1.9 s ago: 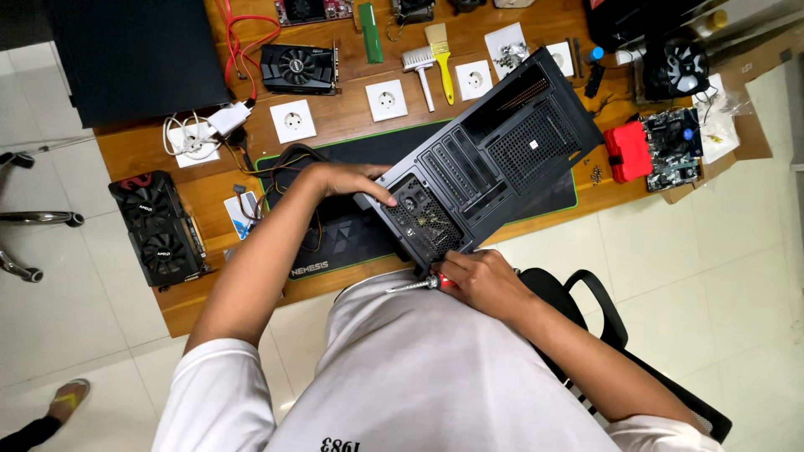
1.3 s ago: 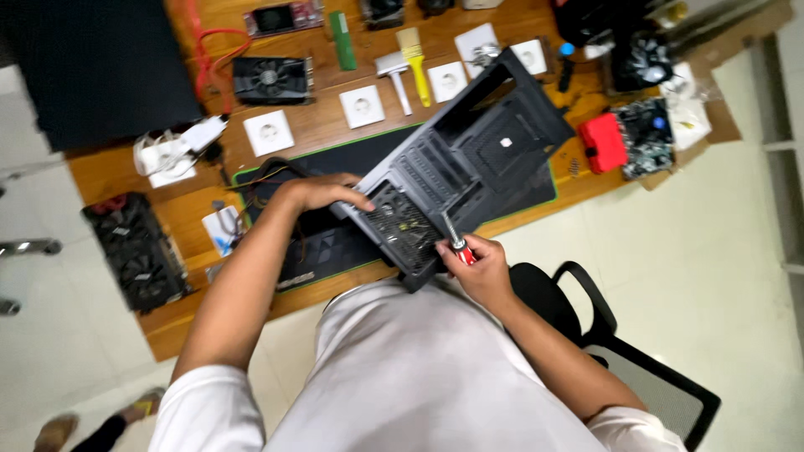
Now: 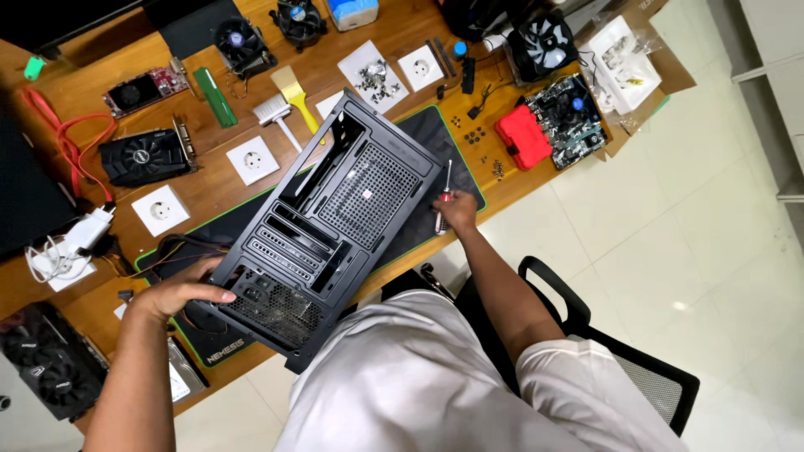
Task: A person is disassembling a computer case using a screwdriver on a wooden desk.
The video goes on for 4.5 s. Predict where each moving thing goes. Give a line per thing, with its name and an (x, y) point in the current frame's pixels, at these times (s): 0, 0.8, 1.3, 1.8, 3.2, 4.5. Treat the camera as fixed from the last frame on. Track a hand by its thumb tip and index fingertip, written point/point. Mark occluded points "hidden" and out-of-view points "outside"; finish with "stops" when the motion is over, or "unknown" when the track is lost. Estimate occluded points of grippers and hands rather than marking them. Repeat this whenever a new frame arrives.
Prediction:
black computer case: (327, 230) (329, 233) (328, 230) (322, 239) (323, 241) (298, 243)
red-handled screwdriver: (445, 198) (419, 228) (396, 231) stops
black power supply with cables: (273, 309) (274, 314) (273, 313) (269, 319) (274, 311) (256, 312)
right hand: (434, 202)/(439, 202) (418, 215)/(421, 214) (441, 211)/(433, 211) (433, 196)/(432, 201) (458, 134)/(459, 129) (238, 313)/(241, 315)

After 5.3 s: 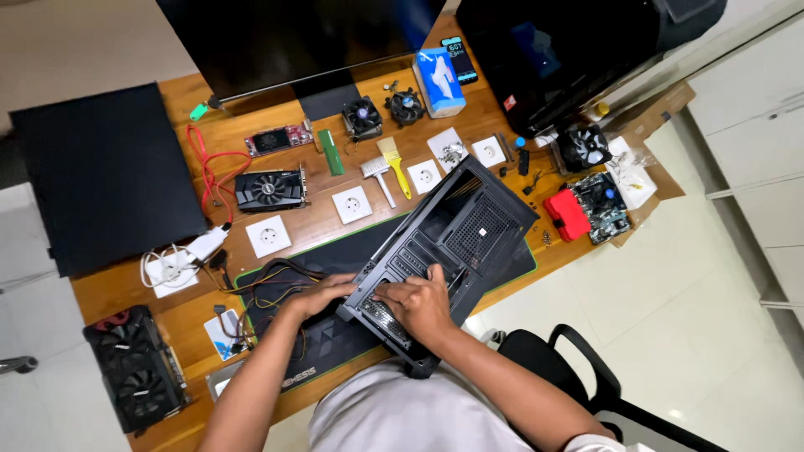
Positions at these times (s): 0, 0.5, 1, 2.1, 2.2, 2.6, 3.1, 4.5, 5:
black computer case: (442, 261) (447, 253) (451, 251) (450, 249) (448, 250) (443, 252) (432, 254) (445, 266) (412, 270)
black power supply with cables: (387, 314) (374, 295) (375, 292) (378, 298) (378, 297) (373, 289) (370, 293) (380, 314) (345, 336)
left hand: (372, 285)/(371, 273) (359, 283)/(363, 264) (353, 283)/(358, 257) (356, 287)/(352, 252) (355, 286)/(351, 252) (353, 284)/(342, 250) (345, 287)/(341, 254) (351, 299)/(349, 286) (329, 333)/(317, 319)
right hand: (379, 292)/(378, 297) (383, 309)/(385, 309) (387, 304)/(391, 306) (394, 353)/(400, 352) (393, 353)/(400, 353) (388, 322)/(398, 319) (344, 269)/(379, 265) (467, 283)/(482, 275) (440, 293)/(454, 279)

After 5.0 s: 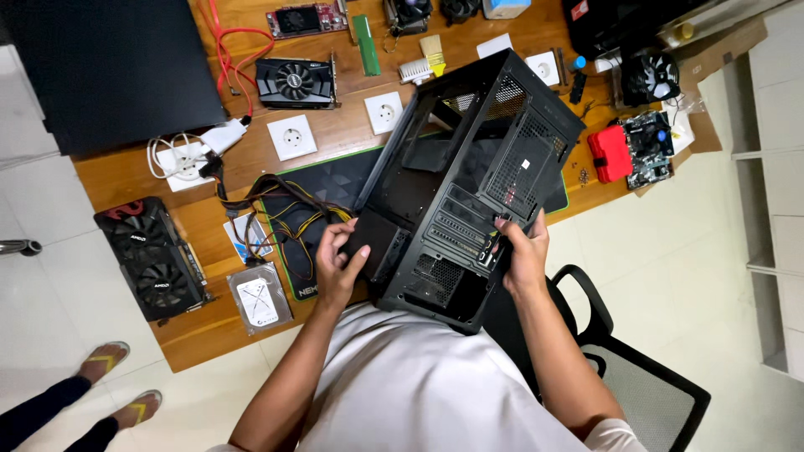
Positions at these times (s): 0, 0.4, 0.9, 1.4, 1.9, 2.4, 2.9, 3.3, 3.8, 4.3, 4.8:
black computer case: (467, 191) (438, 196) (456, 195) (474, 195) (479, 201) (479, 203) (483, 200) (475, 199) (439, 214) (417, 207) (445, 209)
black power supply with cables: (383, 254) (381, 261) (433, 270) (479, 271) (508, 275) (521, 272) (526, 270) (499, 269) (487, 280) (481, 265) (475, 270)
left hand: (367, 248)/(354, 233) (371, 268)/(347, 257) (421, 277)/(395, 265) (472, 283)/(443, 243) (497, 294)/(474, 250) (504, 290)/(486, 244) (501, 286)/(491, 244) (464, 280)/(465, 268) (460, 299)/(455, 300) (453, 286)/(450, 282) (447, 289)/(446, 284)
right hand: (497, 220)/(514, 206) (492, 223)/(499, 204) (516, 216)/(521, 185) (528, 211)/(537, 176) (522, 210)/(519, 184) (514, 204)/(505, 202) (520, 203)/(511, 205) (520, 202)/(508, 203) (487, 205)/(476, 202) (463, 197)/(455, 195) (501, 237)/(504, 205)

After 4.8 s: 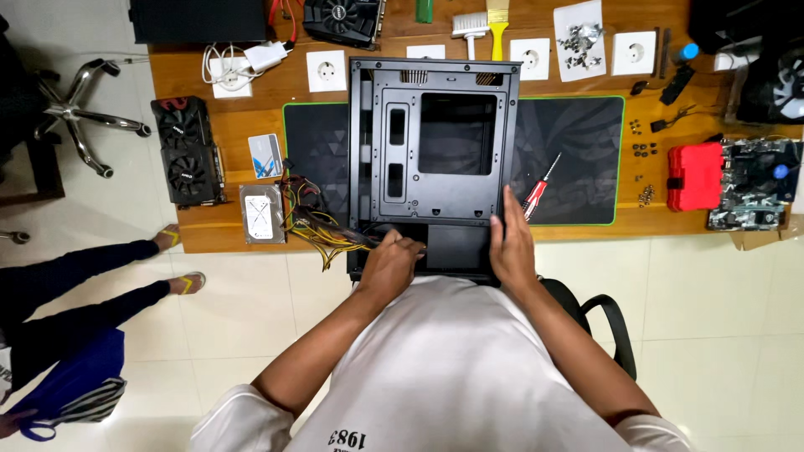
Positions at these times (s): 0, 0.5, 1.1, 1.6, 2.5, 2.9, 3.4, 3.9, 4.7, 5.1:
black power supply with cables: (457, 247) (458, 249) (458, 251) (458, 248) (458, 248) (451, 251) (450, 252) (448, 250) (450, 262) (441, 261)
left hand: (420, 257)/(422, 252) (419, 259)/(423, 253) (436, 255)/(423, 237) (433, 256)/(426, 239) (435, 256)/(428, 245) (422, 260)/(414, 245) (421, 263)/(414, 246) (415, 263)/(409, 245) (416, 270)/(414, 251) (399, 266)/(399, 246)
right hand: (490, 219)/(506, 185) (499, 218)/(513, 188) (483, 261)/(490, 241) (482, 265)/(493, 241) (489, 264)/(505, 234) (487, 266)/(507, 238) (491, 261)/(505, 245) (494, 256)/(514, 257) (492, 276)/(493, 257) (464, 298)/(494, 262)

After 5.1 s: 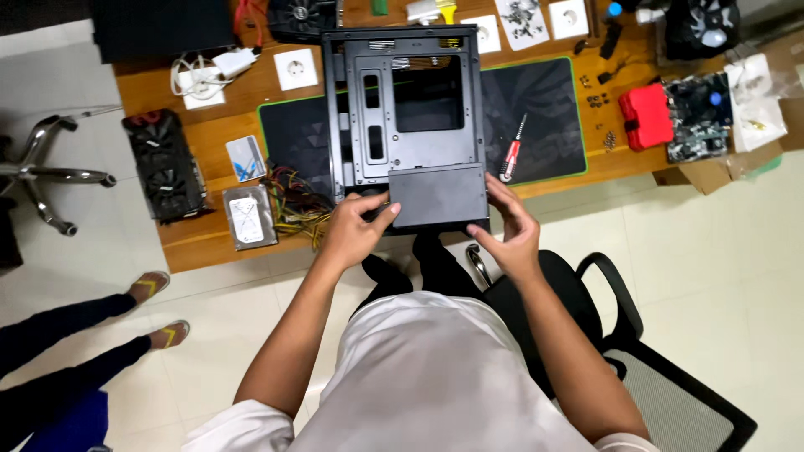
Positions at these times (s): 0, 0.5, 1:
black power supply with cables: (437, 196) (428, 197) (427, 172)
left hand: (398, 210)/(393, 194) (380, 214)/(373, 191) (351, 241)/(318, 175)
right hand: (466, 227)/(488, 183) (439, 234)/(467, 155) (449, 219)/(489, 115)

